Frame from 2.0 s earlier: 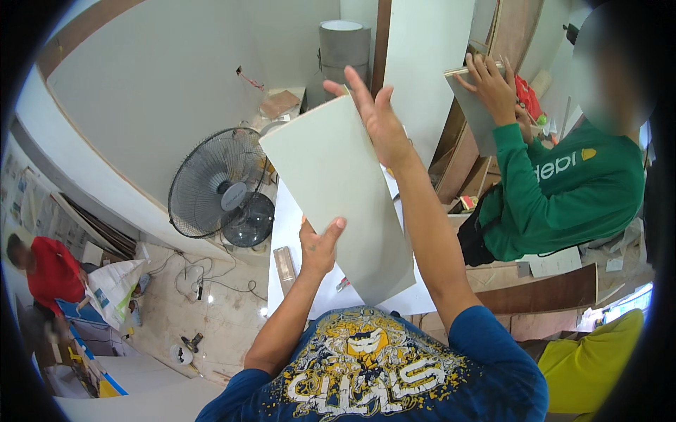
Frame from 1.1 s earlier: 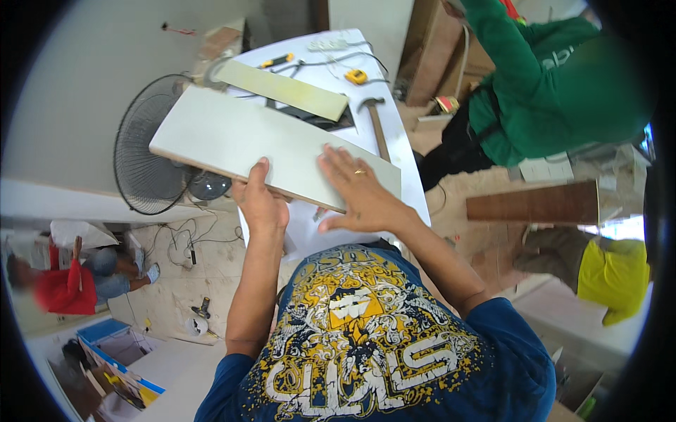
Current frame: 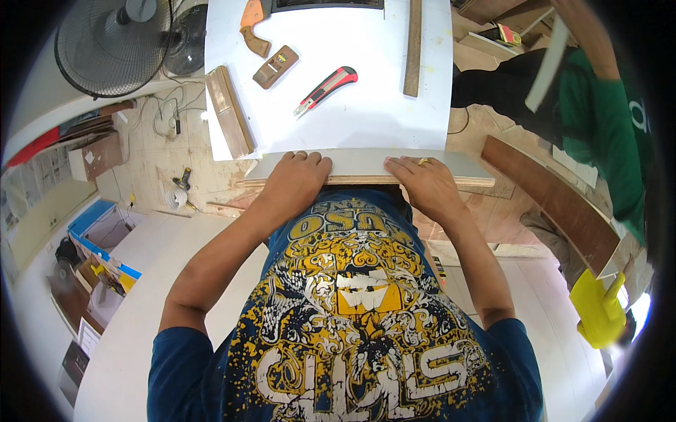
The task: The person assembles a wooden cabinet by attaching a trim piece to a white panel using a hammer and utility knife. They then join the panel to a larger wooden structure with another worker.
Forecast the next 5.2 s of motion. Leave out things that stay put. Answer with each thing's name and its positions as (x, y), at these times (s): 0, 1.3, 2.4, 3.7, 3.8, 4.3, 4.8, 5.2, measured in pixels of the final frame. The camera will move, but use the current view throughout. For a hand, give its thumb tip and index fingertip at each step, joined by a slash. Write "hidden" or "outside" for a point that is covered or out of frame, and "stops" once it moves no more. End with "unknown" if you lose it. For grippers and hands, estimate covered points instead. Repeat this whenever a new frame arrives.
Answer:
small plywood panel with one white laminated face: (361, 167) (394, 163) (560, 285) (373, 160) (372, 137) (343, 132) (357, 135) (357, 135)
left hand: (317, 178)/(323, 168) (347, 172)/(356, 158) (425, 253)/(451, 197) (342, 156)/(351, 125) (333, 134)/(334, 102) (320, 100)/(328, 89) (319, 89)/(319, 71) (320, 86)/(320, 67)
right hand: (408, 181)/(392, 163) (432, 175)/(427, 162) (519, 309)/(557, 236) (362, 142)/(366, 121) (354, 129)/(354, 107) (365, 146)/(378, 117) (383, 203)/(393, 195) (404, 199)/(411, 192)

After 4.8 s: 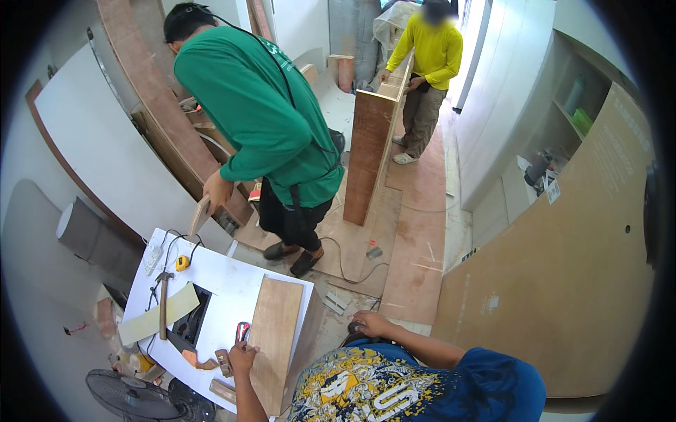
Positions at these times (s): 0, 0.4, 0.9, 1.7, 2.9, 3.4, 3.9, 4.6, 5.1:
left hand: (257, 350)/(247, 345) (257, 349)/(246, 344) (253, 350)/(244, 345) (232, 353)/(235, 356) (244, 353)/(247, 355) (341, 301)/(339, 309) (352, 311)/(349, 315) (337, 322)/(333, 327) (347, 277)/(342, 288)
right hand: (355, 330)/(352, 321) (354, 313)/(351, 306) (364, 317)/(362, 311) (395, 330)/(399, 333) (396, 312)/(396, 318) (406, 322)/(410, 321) (417, 327)/(417, 326) (426, 356)/(425, 358) (428, 364)/(427, 366)

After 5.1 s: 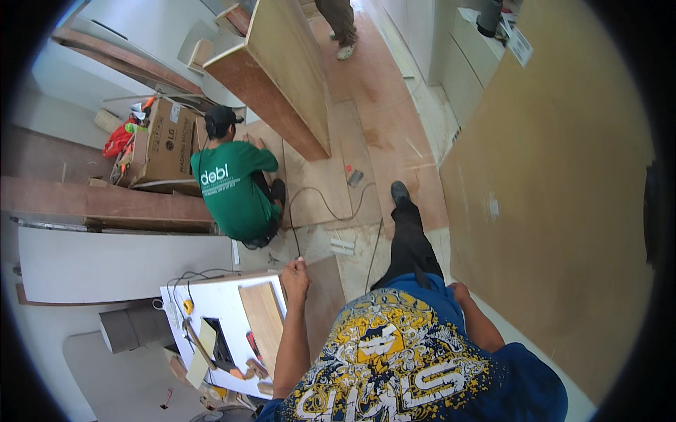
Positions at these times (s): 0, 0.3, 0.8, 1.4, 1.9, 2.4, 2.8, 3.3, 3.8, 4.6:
left hand: (302, 256)/(304, 268) (317, 154)/(316, 160) (298, 94)/(299, 103) outside outside outside outside outside outside outside
right hand: (447, 288)/(447, 289) (450, 214)/(451, 217) (430, 145)/(431, 149) (437, 119)/(436, 123) (419, 76)/(418, 80) (404, 49)/(404, 53) (386, 29)/(387, 32) (387, 33)/(387, 37) (386, 33)/(386, 36) outside

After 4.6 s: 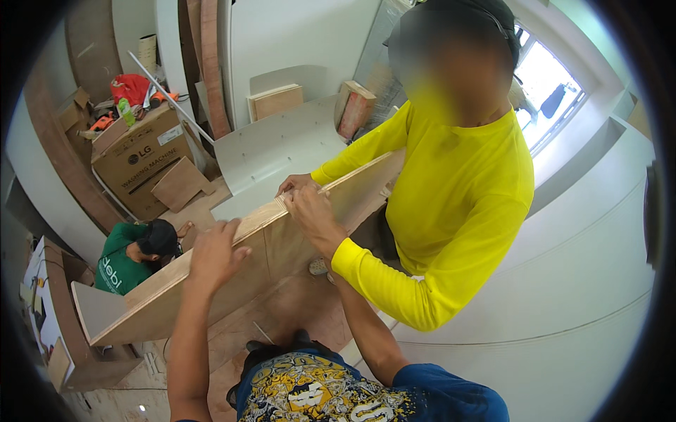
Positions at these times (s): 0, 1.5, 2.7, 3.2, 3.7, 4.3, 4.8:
left hand: (246, 252)/(236, 223) (204, 282)/(201, 273) (207, 283)/(205, 274) (203, 285)/(201, 275) (206, 285)/(203, 274) (205, 288)/(203, 275) (201, 293)/(202, 276)
right hand: (298, 237)/(298, 234) (322, 203)/(320, 197) (322, 203)/(320, 195) (324, 203)/(317, 194) stops

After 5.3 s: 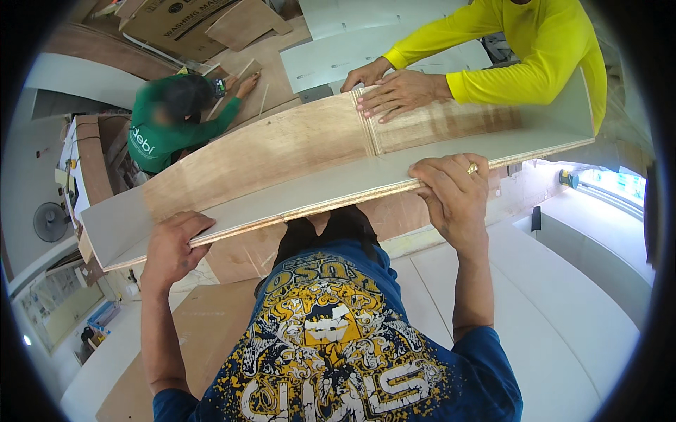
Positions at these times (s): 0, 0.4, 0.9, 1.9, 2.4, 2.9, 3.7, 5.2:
left hand: (205, 244)/(208, 224) (207, 242)/(208, 223) (212, 238)/(208, 225) (219, 237)/(219, 222) (214, 238)/(218, 223) (214, 240)/(216, 223) (222, 239)/(228, 218) (231, 252)/(233, 223)
right hand: (417, 188)/(416, 172) (419, 185)/(419, 172) (417, 184)/(417, 168) (417, 185)/(421, 167) (416, 183)/(418, 170) (417, 182)/(418, 174) (421, 181)/(417, 158) (426, 212)/(430, 220)

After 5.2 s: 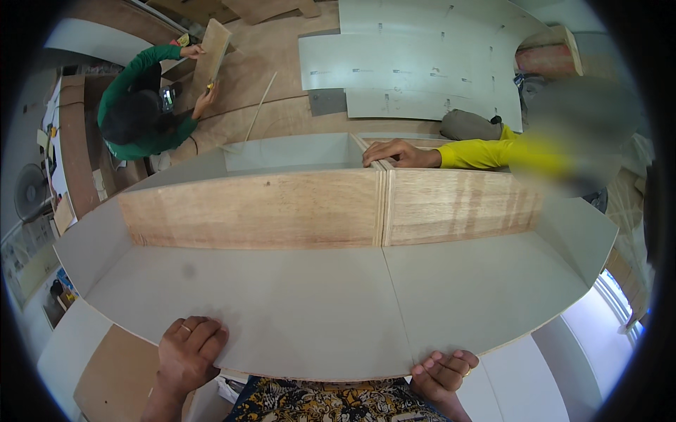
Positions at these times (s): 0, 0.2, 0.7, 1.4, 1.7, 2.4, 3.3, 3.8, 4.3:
left hand: (220, 353)/(221, 335) (220, 353)/(223, 334) (216, 353)/(222, 333) (308, 375)/(316, 357) (333, 217)/(344, 185) (372, 186)/(373, 162) (375, 184)/(374, 164) (376, 181)/(373, 158) (381, 187)/(339, 174)
right hand: (410, 368)/(411, 377) (412, 366)/(413, 376) (416, 365)/(415, 375) (414, 344)/(413, 349) (412, 352)/(408, 358) (404, 365)/(401, 375) stops

